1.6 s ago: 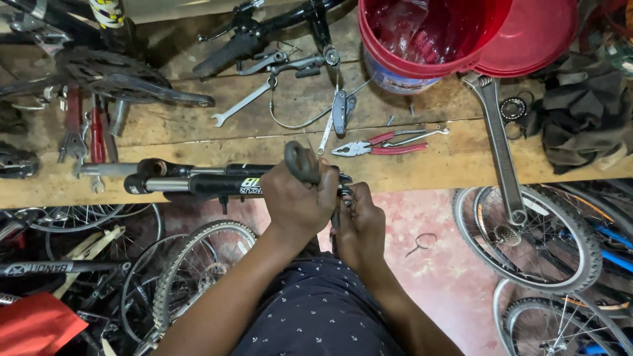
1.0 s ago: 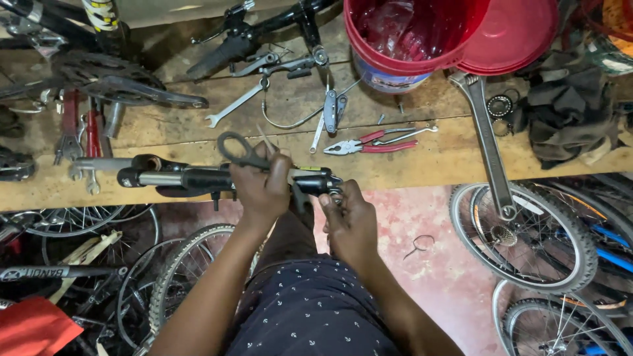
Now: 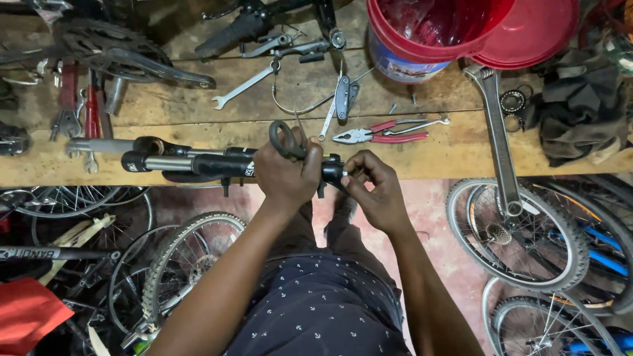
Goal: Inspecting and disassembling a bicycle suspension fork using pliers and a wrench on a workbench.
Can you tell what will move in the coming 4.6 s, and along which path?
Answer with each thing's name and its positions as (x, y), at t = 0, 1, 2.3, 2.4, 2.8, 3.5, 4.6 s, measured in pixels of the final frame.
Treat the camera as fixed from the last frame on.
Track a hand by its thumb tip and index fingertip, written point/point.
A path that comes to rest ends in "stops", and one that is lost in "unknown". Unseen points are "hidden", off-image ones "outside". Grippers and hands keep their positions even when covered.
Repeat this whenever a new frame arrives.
black bicycle suspension fork: (216, 165) (220, 167) (221, 156) (219, 155) (215, 158) (214, 160) (209, 153)
black-handled scissors: (297, 151) (302, 152) (308, 139) (307, 140) (309, 151) (394, 210) (339, 197)
left hand: (313, 143)/(306, 156) (317, 142)/(306, 161) (331, 126)/(317, 152) (330, 126)/(316, 152) (336, 139)/(317, 153) (337, 185)/(327, 160) (333, 207)/(336, 158)
right hand: (344, 177)/(347, 172) (347, 168)/(345, 173) (357, 161)/(342, 169) (355, 161)/(353, 161) (325, 176)/(329, 153) (368, 198)/(372, 196) (332, 196)/(333, 189)

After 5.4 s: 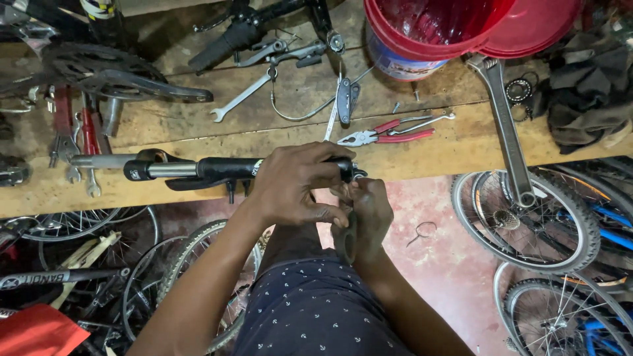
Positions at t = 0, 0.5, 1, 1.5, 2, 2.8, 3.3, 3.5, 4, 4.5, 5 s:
black bicycle suspension fork: (220, 169) (214, 166) (214, 165) (210, 165) (215, 167) (214, 164) (212, 167) (209, 162) (211, 154) (206, 161) (212, 161)
black-handled scissors: (348, 213) (348, 210) (351, 209) (348, 206) (345, 206) (349, 208) (348, 197) (350, 191) (355, 183) (348, 187) (355, 189)
small silver wrench: (331, 121) (331, 121) (331, 121) (331, 121) (331, 121) (331, 121) (331, 121) (331, 121) (331, 121) (331, 121) (338, 98)
left hand: (349, 230)/(331, 192) (352, 219)/(330, 193) (356, 208)/(340, 180) (341, 235)/(323, 199) (361, 237)/(346, 202) (371, 201)/(337, 176) (369, 191)/(364, 198) (363, 189)/(346, 193) (382, 173)/(370, 171) (385, 181)/(360, 192) (377, 181)/(367, 185)
right hand: (335, 197)/(349, 194) (343, 198)/(346, 189) (341, 189)/(347, 183) (343, 187)/(353, 182) (340, 186)/(354, 181) (372, 171)/(364, 174) (341, 199)/(353, 178) (345, 219)/(350, 174) (382, 187)/(366, 158) (338, 130)/(335, 122) (333, 130)/(331, 128)

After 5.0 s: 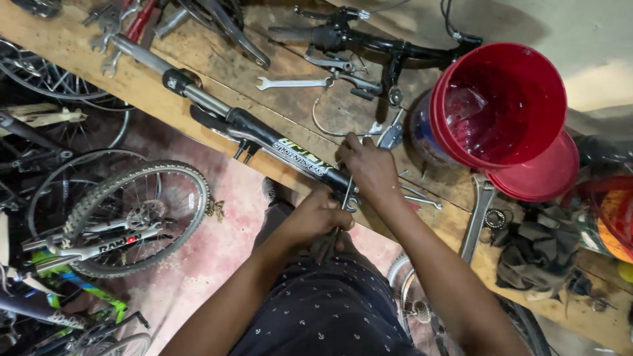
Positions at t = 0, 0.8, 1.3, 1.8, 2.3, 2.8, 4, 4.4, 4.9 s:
small silver wrench: (364, 138) (380, 181) (385, 157) (359, 183) (365, 186) (376, 168) (385, 151) (367, 177) (441, 178)
left hand: (360, 222)/(350, 221) (352, 222)/(350, 211) (357, 223)/(325, 233) (345, 225)/(340, 215) (349, 219)/(341, 207) (350, 219)/(343, 205) (348, 222)/(345, 200) (350, 223)/(342, 200) (343, 220)/(335, 228)
right hand: (345, 160)/(344, 157) (390, 177)/(379, 188) (373, 182)/(371, 182) (364, 178)/(359, 184) (365, 184)/(360, 186) (372, 172)/(365, 176) (371, 177)/(361, 176) (371, 172)/(363, 170) (523, 178)/(499, 185)

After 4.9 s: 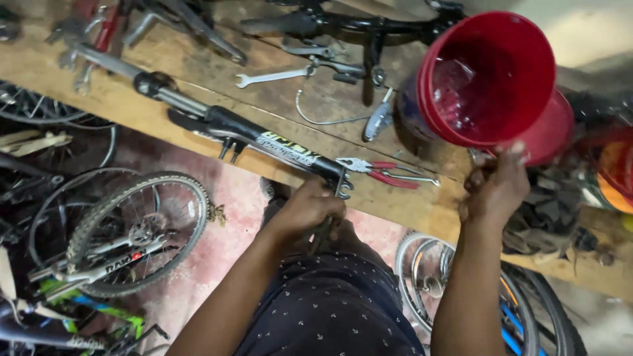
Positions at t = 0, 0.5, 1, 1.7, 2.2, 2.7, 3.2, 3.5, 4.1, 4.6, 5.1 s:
small silver wrench: (438, 156) (528, 145) hidden hidden (384, 236) (390, 214) (399, 176) (410, 135) (379, 138) (373, 169) (395, 135)
red and blue bucket: (482, 82) (477, 85) (459, 293) (417, 238) (406, 225) hidden hidden hidden hidden hidden hidden
left hand: (343, 212)/(337, 221) (344, 209)/(333, 188) (342, 205)/(335, 217) (342, 209)/(341, 208) (341, 211)/(345, 204) (339, 213)/(344, 207) (342, 209)/(344, 197) (350, 199)/(350, 208) (351, 200)/(341, 189) (354, 206)/(343, 191) (360, 212)/(344, 221)
right hand: (522, 144)/(498, 155) (509, 127)/(503, 146) outside/(501, 336) (417, 258)/(415, 261) (415, 226)/(405, 219) (414, 228)/(404, 220) (398, 210)/(392, 207) (359, 168)/(358, 169) (356, 166)/(370, 166) (368, 169)/(368, 167) (360, 157)/(372, 170)

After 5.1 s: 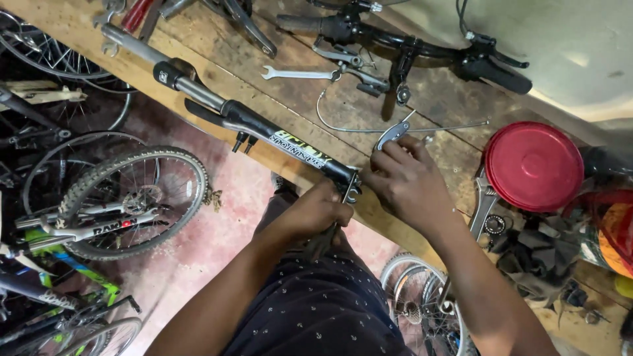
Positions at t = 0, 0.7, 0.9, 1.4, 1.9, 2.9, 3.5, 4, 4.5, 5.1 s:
black bicycle suspension fork: (239, 116) (245, 101) (247, 100) (248, 102) (246, 100) (242, 106) (236, 110) (231, 115) (235, 112) (237, 115)
black-handled scissors: (335, 220) (335, 207) (334, 209) (337, 213) (336, 213) (335, 220) (330, 226) stops
small silver wrench: (405, 153) (375, 171) (368, 175) (370, 182) (364, 178) (370, 179) hidden hidden hidden hidden
left hand: (356, 222)/(338, 228) (347, 212)/(345, 212) (346, 214)/(345, 212) (349, 213)/(344, 211) (350, 213)/(347, 206) (355, 225)/(342, 209) (356, 219)/(343, 221) (345, 221)/(342, 225) (347, 220)/(336, 204) (328, 216)/(343, 217)
right hand: (367, 168)/(376, 183) (364, 176)/(374, 180) (358, 181)/(362, 177) (366, 185)/(369, 179) (357, 180)/(365, 176) (369, 180)/(374, 179) (341, 203)/(345, 209) (339, 203)/(339, 210) (342, 199)/(343, 203) (341, 200)/(339, 203)

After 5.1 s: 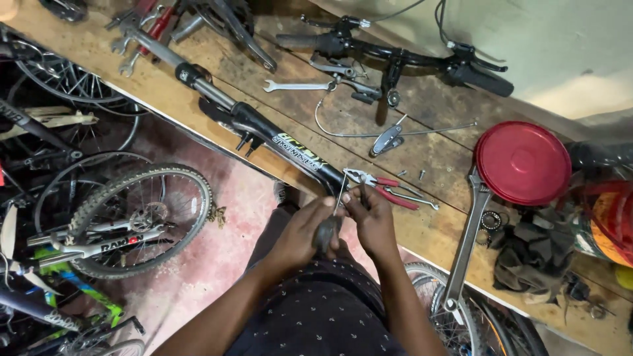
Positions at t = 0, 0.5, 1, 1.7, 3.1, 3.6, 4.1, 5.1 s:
black-handled scissors: (332, 218) (333, 212) (337, 203) (348, 204) (413, 151) (411, 145) stops
left hand: (332, 206)/(346, 208) (321, 181)/(323, 164) (321, 175)/(323, 165) (325, 169)/(327, 163) (327, 170)/(329, 162) (326, 173)/(330, 166) (327, 178)/(328, 171) (330, 177)/(325, 167)
right hand: (344, 195)/(342, 198) (354, 197)/(355, 198) (319, 230)/(325, 217) (325, 225)/(331, 231) (372, 187)/(375, 183) (364, 169)/(369, 174) (358, 185)/(355, 183) (372, 163)/(369, 176)

